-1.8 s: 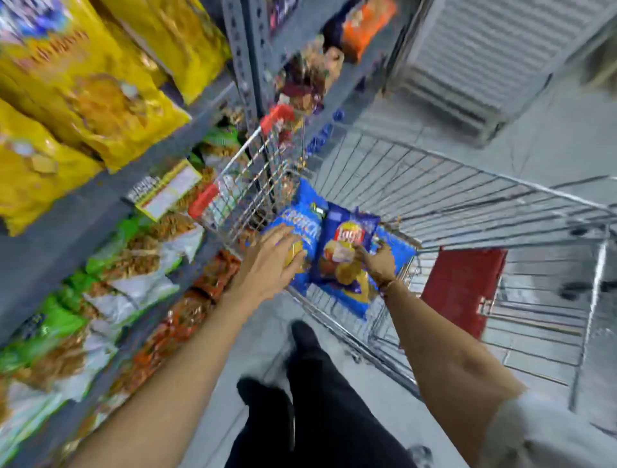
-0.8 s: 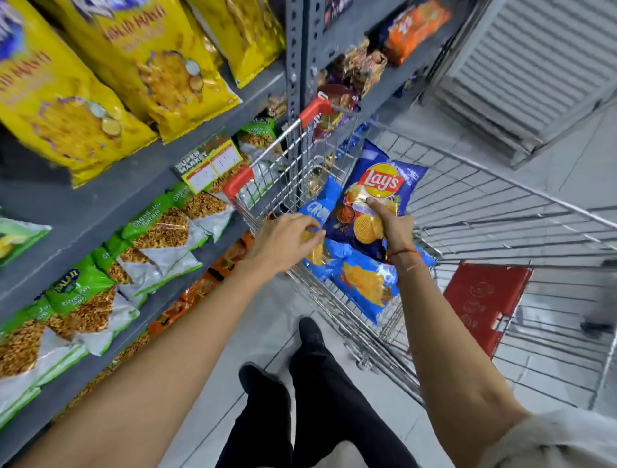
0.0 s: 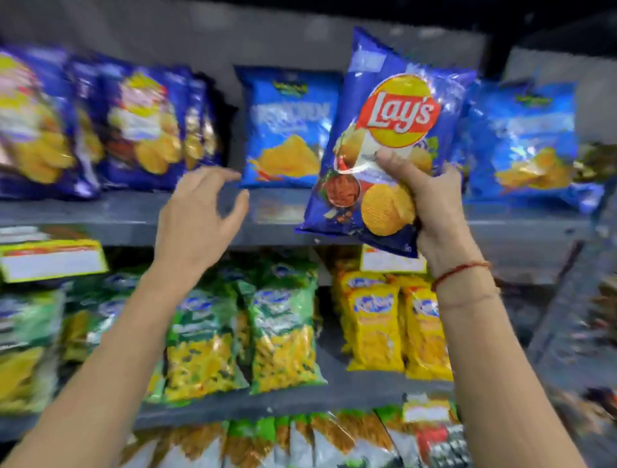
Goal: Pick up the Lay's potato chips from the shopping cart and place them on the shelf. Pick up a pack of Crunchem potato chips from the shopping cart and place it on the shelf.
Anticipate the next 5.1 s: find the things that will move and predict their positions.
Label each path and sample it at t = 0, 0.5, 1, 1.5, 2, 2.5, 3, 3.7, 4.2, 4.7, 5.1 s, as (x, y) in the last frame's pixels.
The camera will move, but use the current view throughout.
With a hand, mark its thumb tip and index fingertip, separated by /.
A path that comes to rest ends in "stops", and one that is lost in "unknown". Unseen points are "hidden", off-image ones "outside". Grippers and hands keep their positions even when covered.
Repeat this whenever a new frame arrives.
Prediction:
dark blue Lay's chips bag: (388, 150) (180, 127) (164, 143) (178, 146) stops
blue Balaji Crunchem chips bag: outside outside outside outside outside outside outside outside (616, 284) (461, 118) (409, 151)
left hand: (244, 193)/(238, 179) (165, 214)/(152, 219) (166, 217)/(155, 219) (323, 233)/(318, 222) (514, 450)/(504, 429) outside outside outside (613, 276)/(585, 271) (478, 91)/(433, 104) (424, 118)/(388, 136)
right hand: (374, 160)/(389, 147) (163, 130)/(185, 121) (154, 133)/(190, 138) (378, 187)/(382, 193) (580, 462)/outside outside outside outside outside (520, 80)/(522, 83) (450, 115)/(454, 121)

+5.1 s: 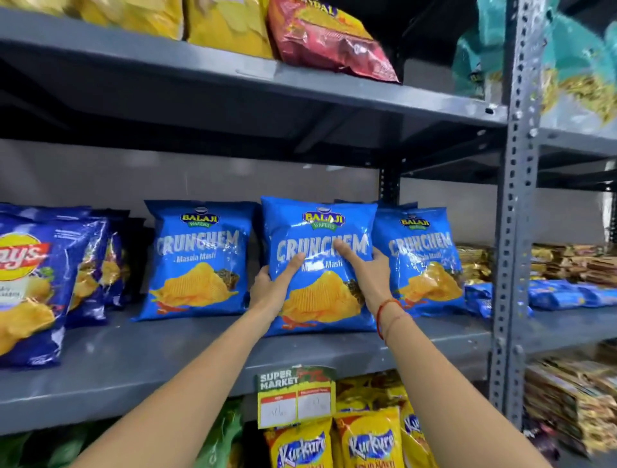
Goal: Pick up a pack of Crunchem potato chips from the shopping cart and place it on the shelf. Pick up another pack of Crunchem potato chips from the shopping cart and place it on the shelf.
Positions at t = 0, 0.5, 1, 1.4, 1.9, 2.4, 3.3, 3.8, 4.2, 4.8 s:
blue Balaji Crunchem chips bag: outside outside outside outside outside outside outside (359, 286) (204, 249) (186, 273)
left hand: (304, 250)/(287, 259) (313, 255)/(288, 240) outside outside outside outside outside (332, 327)/(302, 286) (180, 281)/(165, 262) (170, 291)/(155, 285)
right hand: (333, 243)/(342, 245) (380, 253)/(391, 257) outside outside unknown

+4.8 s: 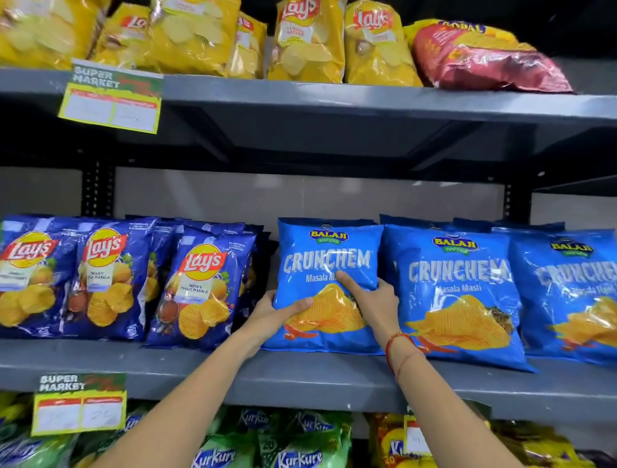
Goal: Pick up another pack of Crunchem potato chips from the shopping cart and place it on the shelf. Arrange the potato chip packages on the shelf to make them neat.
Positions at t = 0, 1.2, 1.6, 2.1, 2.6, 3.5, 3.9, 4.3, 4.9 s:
blue Balaji Crunchem chips bag: (455, 294) (455, 294) (455, 294) (455, 294) (455, 294) (455, 294) (455, 294) (490, 292) (498, 290)
left hand: (316, 300)/(293, 292) (166, 361)/(155, 363) (166, 363)/(155, 365) (210, 336)/(204, 325) (299, 260)/(279, 262) (304, 258)/(273, 250) (418, 268)/(394, 243) (440, 284)/(389, 279) (462, 300)/(414, 284)
right hand: (334, 274)/(345, 281) (172, 308)/(210, 289) (176, 308)/(218, 286) (270, 267)/(293, 252) (349, 266)/(374, 263) (352, 264)/(392, 248) (470, 259)/(499, 250) (487, 273)/(508, 280) (495, 274)/(503, 279)

